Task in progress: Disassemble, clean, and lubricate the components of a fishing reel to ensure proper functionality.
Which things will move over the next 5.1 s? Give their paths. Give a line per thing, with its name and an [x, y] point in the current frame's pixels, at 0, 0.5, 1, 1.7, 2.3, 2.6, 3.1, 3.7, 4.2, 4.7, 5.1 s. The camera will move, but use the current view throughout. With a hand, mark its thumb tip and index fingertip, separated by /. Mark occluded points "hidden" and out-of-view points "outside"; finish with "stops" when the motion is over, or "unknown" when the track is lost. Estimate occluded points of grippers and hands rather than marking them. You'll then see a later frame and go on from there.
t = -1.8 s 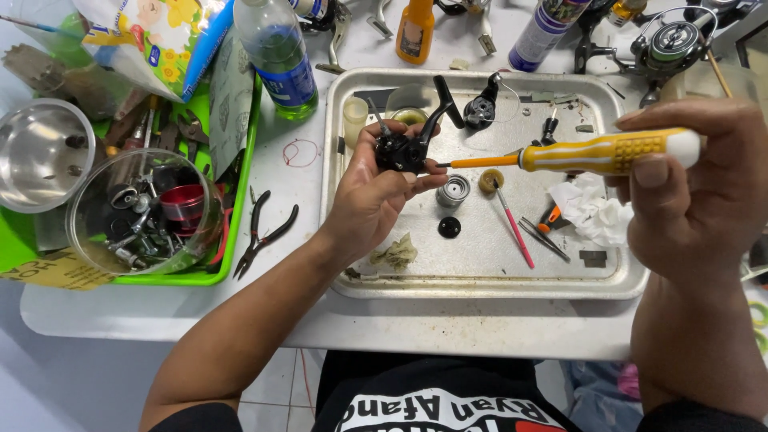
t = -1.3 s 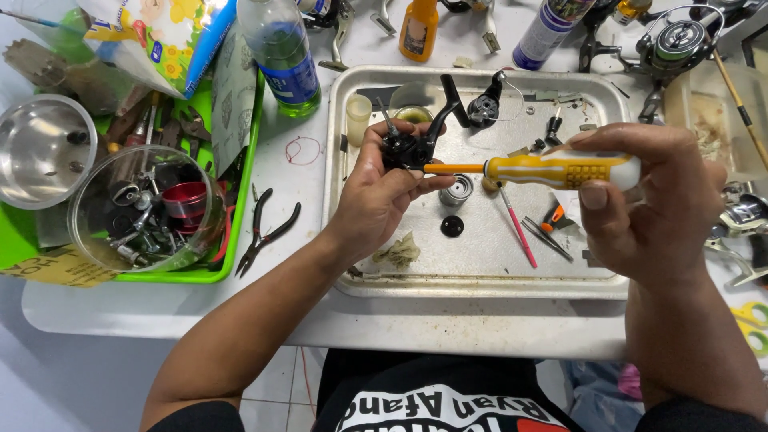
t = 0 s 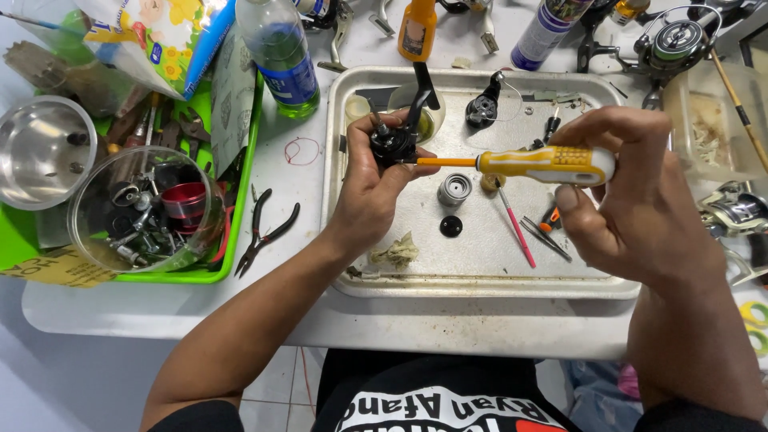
black fishing reel body: [395, 142] [391, 140] [386, 139] [383, 138] [378, 130] [378, 128] [378, 129] [373, 121] stops
yellow and white screwdriver: [514, 163] [509, 164] [505, 153] [497, 154] [493, 147] [494, 140] [489, 150] [489, 141] [485, 145] stops
left hand: [411, 164]/[401, 124] [413, 168]/[394, 120] [405, 160]/[388, 121] [403, 157]/[387, 122] [396, 151]/[379, 113] [396, 150]/[379, 113] [395, 149]/[380, 114] [393, 145]/[377, 109] stops
right hand: [562, 183]/[590, 135] [568, 169]/[585, 150] [582, 140]/[574, 180] [567, 144]/[577, 174] [555, 159]/[564, 124] [555, 145]/[568, 109] [553, 150]/[556, 143] [550, 150]/[561, 119] [551, 139]/[549, 162] [550, 142]/[544, 159] [542, 156]/[542, 132]

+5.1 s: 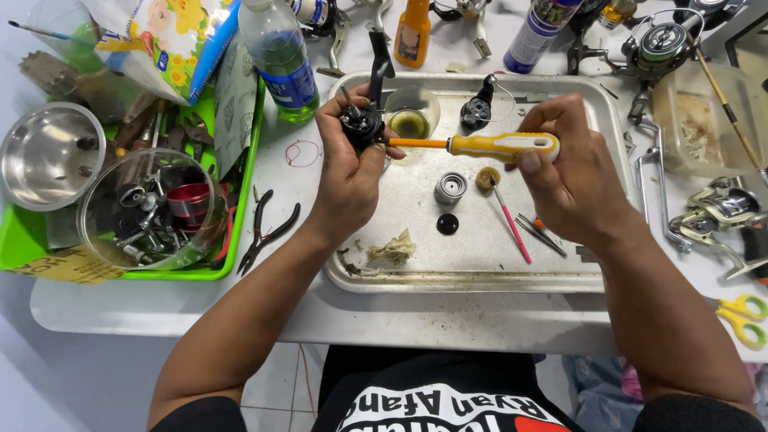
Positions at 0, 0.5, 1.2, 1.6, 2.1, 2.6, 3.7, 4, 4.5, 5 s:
black fishing reel body: [364, 124] [370, 127] [361, 122] [363, 124] [363, 122] [376, 136] [381, 138] [380, 138] [386, 142] [386, 143]
yellow and white screwdriver: [470, 145] [478, 151] [490, 131] [486, 131] [480, 134] [481, 152] [484, 155] [480, 159] [485, 159] [487, 157]
left hand: [382, 144]/[365, 110] [398, 154]/[371, 113] [387, 135]/[364, 107] [388, 134]/[372, 104] [391, 133]/[360, 72] [406, 152]/[389, 86] [406, 153]/[390, 83] [409, 152]/[383, 78] [412, 157]/[390, 82] [412, 159]/[390, 84]
right hand: [528, 153]/[530, 131] [526, 148]/[506, 147] [526, 143]/[533, 118] [519, 145]/[525, 121] [515, 151]/[532, 141] [498, 151]/[501, 155] [473, 171]/[489, 153] [462, 192]/[492, 155] [467, 172]/[487, 154] [471, 170]/[492, 156]

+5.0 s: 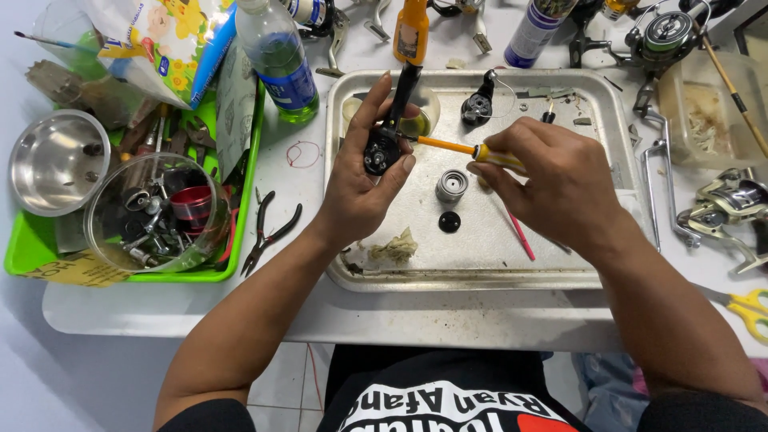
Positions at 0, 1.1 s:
right hand: [472, 168]/[492, 153] [472, 171]/[464, 145]

